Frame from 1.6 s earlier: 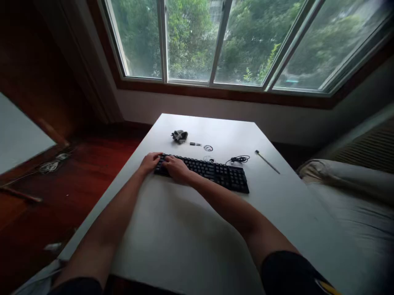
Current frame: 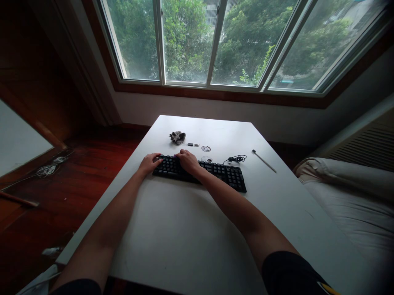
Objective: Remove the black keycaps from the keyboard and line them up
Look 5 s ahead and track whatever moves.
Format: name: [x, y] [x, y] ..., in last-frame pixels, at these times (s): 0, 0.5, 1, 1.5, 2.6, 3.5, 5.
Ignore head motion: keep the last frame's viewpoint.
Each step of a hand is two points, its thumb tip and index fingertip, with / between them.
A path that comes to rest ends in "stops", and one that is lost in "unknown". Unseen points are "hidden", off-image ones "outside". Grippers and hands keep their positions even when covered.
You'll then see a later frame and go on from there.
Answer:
purple cleaning brush: [177, 157] [169, 181] [181, 163] [176, 183] [184, 181] [190, 184] [199, 173]
left hand: [162, 160]/[161, 155] [161, 160]/[162, 155] [162, 160]/[162, 155] [161, 160]/[162, 155] [162, 160]/[162, 155] [161, 160]/[162, 156] [188, 185]/[191, 163]
right hand: [180, 158]/[175, 157] [172, 181]/[166, 182] [185, 162]/[180, 162] [179, 183]/[172, 184] [187, 180]/[179, 180] [194, 184]/[186, 184] [203, 176]/[197, 172]

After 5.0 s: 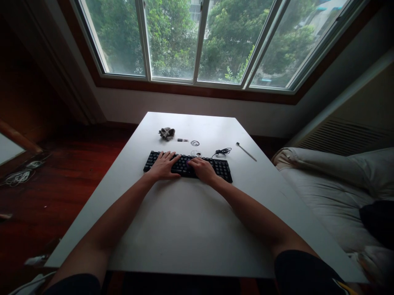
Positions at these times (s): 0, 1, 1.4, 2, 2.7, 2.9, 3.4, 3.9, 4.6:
purple cleaning brush: [190, 165] [194, 166] [197, 175] [200, 169] [205, 160] [205, 166] [209, 176] [215, 161] [216, 164]
right hand: [193, 167]/[188, 164] [197, 168]/[191, 166] [201, 175]/[193, 175] [203, 170]/[197, 168] [209, 160]/[203, 159] [210, 167]/[202, 166] [213, 177]/[204, 177] [217, 163]/[209, 160] [223, 166]/[213, 163]

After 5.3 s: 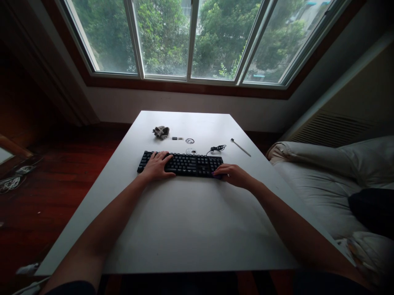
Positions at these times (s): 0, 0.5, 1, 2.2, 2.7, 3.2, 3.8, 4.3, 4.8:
purple cleaning brush: [219, 175] [217, 163] [223, 176] [221, 162] [212, 168] [213, 167] [208, 157] [201, 163] [197, 159]
right hand: [223, 175]/[213, 177] [222, 164]/[214, 160] [227, 176]/[218, 176] [221, 161]/[218, 160] [216, 169]/[208, 168] [217, 167]/[209, 166] [211, 159]/[204, 157] [208, 162]/[199, 163] [198, 160]/[194, 160]

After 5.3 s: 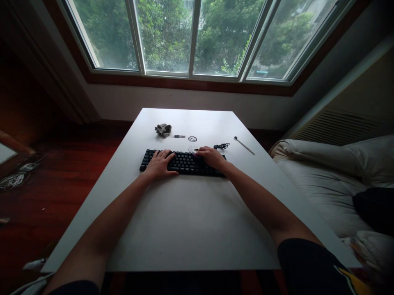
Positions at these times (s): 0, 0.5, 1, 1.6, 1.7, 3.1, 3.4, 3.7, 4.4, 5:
purple cleaning brush: [198, 155] [207, 154] [157, 150] [174, 153] [182, 154] [242, 149] stops
wire keycap puller with black handle: [180, 136] [180, 136] [180, 136] [180, 136] [180, 136] [180, 136] [180, 136] [180, 136] [175, 136] [159, 139]
left hand: [177, 173]/[176, 155] [174, 163]/[173, 151] [147, 151]/[147, 150] [147, 152]/[148, 150] [147, 152]/[148, 150] [145, 152]/[148, 150] [147, 152]/[150, 149] [148, 152]/[150, 150] stops
right hand: [204, 156]/[194, 156] [211, 153]/[205, 152] [161, 151]/[156, 151] [177, 153]/[172, 155] [186, 154]/[180, 156] [247, 144]/[247, 142] [209, 131]/[207, 130] [178, 138]/[177, 133] [174, 135]/[174, 136] [155, 137]/[156, 136]

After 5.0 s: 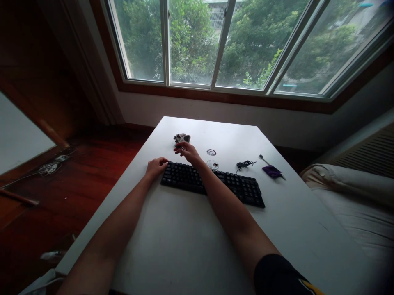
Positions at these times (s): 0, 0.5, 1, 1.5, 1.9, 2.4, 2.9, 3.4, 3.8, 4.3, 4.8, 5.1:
wire keycap puller with black handle: [180, 150] [174, 154] [171, 155] [173, 156] [175, 157] [172, 158] [175, 158] [175, 157] [174, 157] [176, 153] stops
right hand: [177, 149]/[177, 147] [175, 150]/[175, 153] [169, 157]/[169, 157] [173, 155]/[173, 156] [176, 153]/[176, 155] [172, 159]/[170, 160] [174, 157]/[174, 156] [175, 154]/[176, 155] [173, 155]/[174, 155] [175, 149]/[177, 151] stops

